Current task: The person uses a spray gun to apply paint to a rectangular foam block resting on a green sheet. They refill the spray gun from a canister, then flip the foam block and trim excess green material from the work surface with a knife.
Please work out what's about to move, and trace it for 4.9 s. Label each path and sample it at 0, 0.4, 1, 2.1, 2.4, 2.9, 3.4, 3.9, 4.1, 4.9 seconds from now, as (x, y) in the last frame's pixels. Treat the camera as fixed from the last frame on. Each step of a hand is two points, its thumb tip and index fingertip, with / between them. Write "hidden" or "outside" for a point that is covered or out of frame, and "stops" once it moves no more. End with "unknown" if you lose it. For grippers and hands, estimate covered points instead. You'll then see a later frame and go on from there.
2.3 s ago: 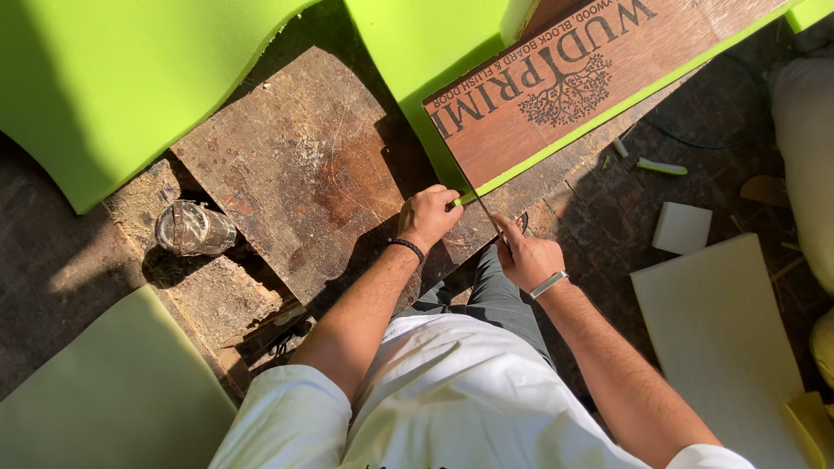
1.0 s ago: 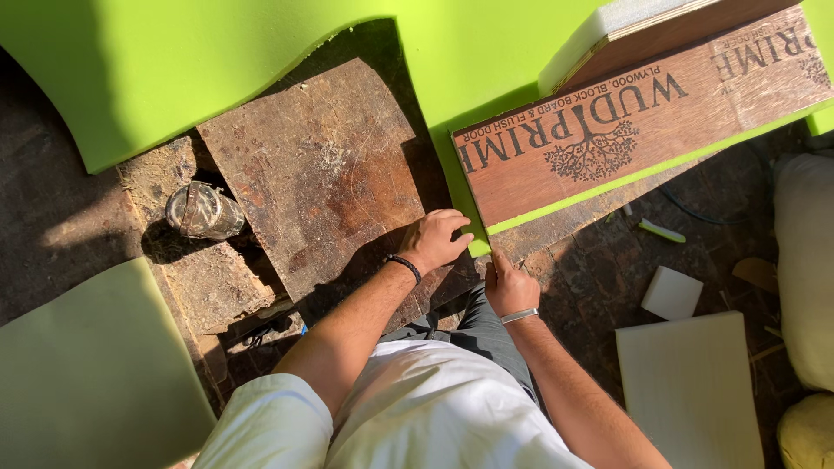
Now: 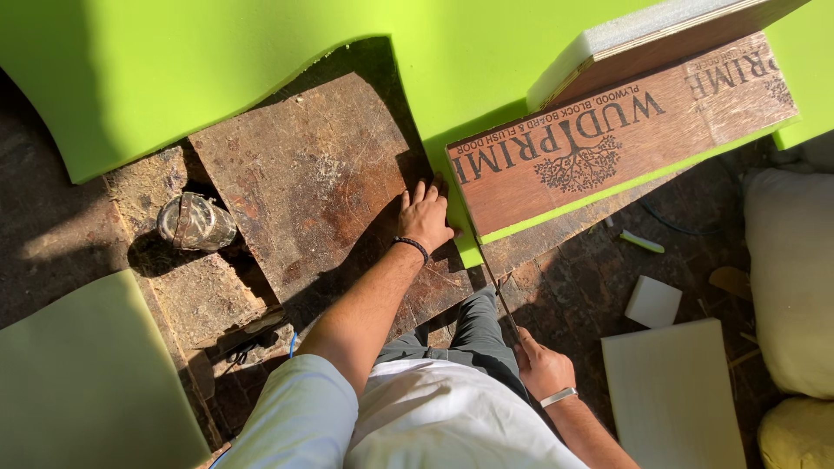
hacksaw blade: (493, 279) (524, 265) (502, 235) (583, 239) (642, 244) (740, 225) (711, 179) (573, 142) (515, 165) (366, 211)
narrow green foam strip: (456, 215) (458, 217) (399, 214) (374, 275) stops
plywood frame with white foam padding: (625, 115) (625, 115) (625, 115) (625, 115) (670, 107) (628, 106) (602, 107) stops
spray gun with metal cup and blue hose: (197, 223) (197, 223) (197, 223) (197, 223) (197, 223) (197, 223) (197, 223) (197, 223) (197, 223) (209, 210)
left hand: (451, 235)/(439, 205) (456, 199)/(436, 190) (405, 198)/(399, 202) (423, 211)/(420, 188) (519, 162)/(514, 130) (573, 188)/(564, 165) (576, 187)/(563, 169) (525, 191)/(514, 175) (438, 209)/(426, 195) (239, 203)/(150, 204)
right hand: (518, 348)/(518, 328) (536, 344)/(540, 324) (515, 316)/(524, 296) (549, 317)/(565, 306) (592, 311)/(607, 306) (687, 285)/(694, 283) (681, 251)/(690, 244) (619, 219)/(620, 203) (584, 222)/(581, 210) (418, 288)/(415, 268)

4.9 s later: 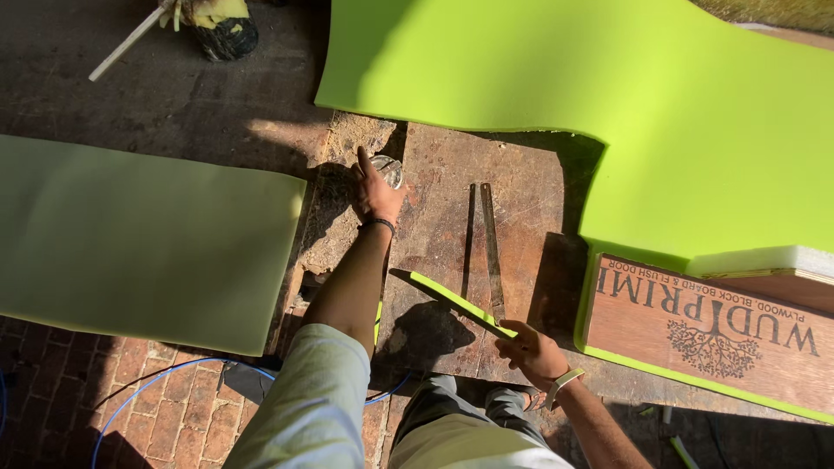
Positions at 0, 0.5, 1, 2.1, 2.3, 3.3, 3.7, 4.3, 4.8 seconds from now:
plywood frame with white foam padding: (762, 319) (762, 319) (762, 319) (765, 304) (743, 303) (805, 332) (833, 354) (830, 347) outside
spray gun with metal cup and blue hose: (383, 176) (337, 163) (382, 251) outside outside outside outside outside outside
large green foam sheet: (691, 117) (691, 117) (691, 117) (691, 117) (691, 117) (816, 174) (814, 190) stops
left hand: (408, 186)/(356, 147) (362, 176)/(298, 105) (407, 301)/(280, 212) outside outside outside outside (787, 422)/(742, 391) (800, 437)/(759, 394)
right hand: (499, 343)/(503, 326) (459, 334)/(455, 303) (383, 339)/(405, 298) outside outside outside outside outside outside

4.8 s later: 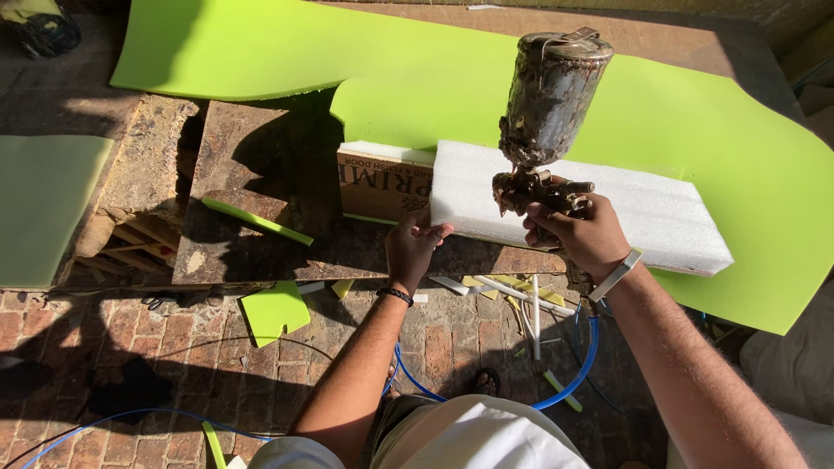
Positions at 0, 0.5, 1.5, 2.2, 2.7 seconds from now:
plywood frame with white foam padding: (541, 206) (536, 205) (519, 201) stops
spray gun with metal cup and blue hose: (550, 104) (588, 56) outside outside outside
left hand: (449, 226)/(435, 212) (450, 225)/(436, 212) (441, 230)/(425, 222) (424, 247)/(417, 216) (426, 249)/(418, 215)
right hand: (534, 207)/(532, 201) (547, 171)/(548, 164) (816, 218)/(814, 222) outside/(833, 318) (753, 309)/(742, 304)

